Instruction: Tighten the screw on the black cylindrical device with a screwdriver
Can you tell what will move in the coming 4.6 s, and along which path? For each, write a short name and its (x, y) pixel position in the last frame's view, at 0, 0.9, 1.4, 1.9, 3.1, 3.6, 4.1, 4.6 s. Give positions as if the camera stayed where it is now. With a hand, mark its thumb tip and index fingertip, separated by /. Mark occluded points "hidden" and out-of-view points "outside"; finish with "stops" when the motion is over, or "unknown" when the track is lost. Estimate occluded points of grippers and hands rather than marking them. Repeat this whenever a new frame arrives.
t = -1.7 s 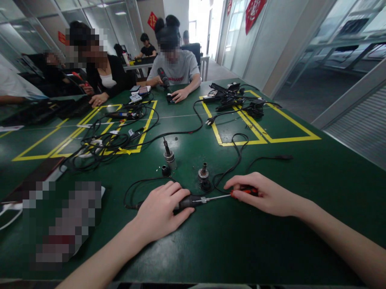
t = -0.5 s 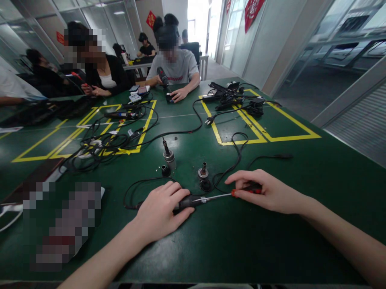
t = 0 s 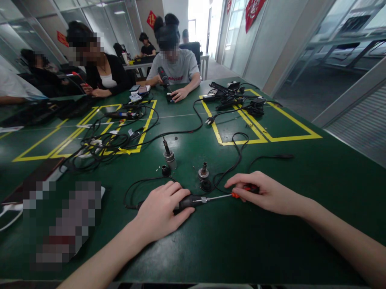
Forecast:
right hand: (230, 191)/(225, 192) (230, 195)/(224, 191) (230, 199)/(224, 190) (232, 194)/(224, 189) (231, 197)/(223, 193) (230, 194)/(222, 193) (229, 189)/(223, 195) (229, 195)/(222, 194)

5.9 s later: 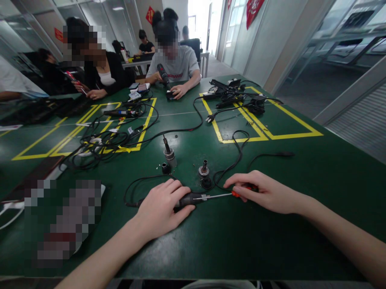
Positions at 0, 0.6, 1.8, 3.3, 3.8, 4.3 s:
right hand: (229, 189)/(223, 193) (228, 190)/(228, 198) (226, 191)/(231, 202) (225, 190)/(227, 198) (225, 192)/(231, 203) (227, 196)/(227, 201)

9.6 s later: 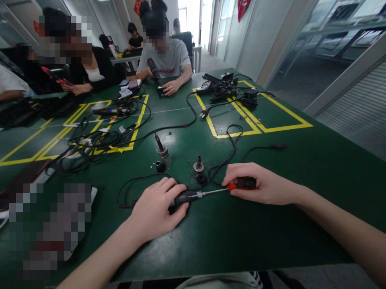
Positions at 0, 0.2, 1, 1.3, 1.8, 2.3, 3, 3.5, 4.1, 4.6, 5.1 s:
right hand: (228, 192)/(224, 191) (225, 185)/(222, 193) (224, 185)/(223, 193) (226, 192)/(223, 192) (224, 193)/(224, 195) (223, 192)/(222, 194) (223, 193)/(223, 195) (224, 190)/(224, 194) (226, 194)/(224, 194) (225, 191)/(223, 196) (223, 186)/(223, 197)

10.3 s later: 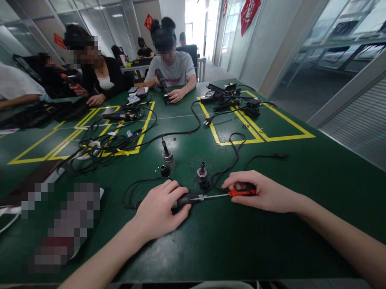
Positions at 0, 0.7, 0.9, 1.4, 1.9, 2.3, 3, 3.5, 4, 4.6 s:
right hand: (228, 200)/(221, 191) (226, 195)/(220, 188) (225, 188)/(219, 189) (226, 192)/(221, 190) (226, 197)/(221, 192) (227, 193)/(220, 190) (226, 196)/(221, 192) (226, 194)/(221, 196) stops

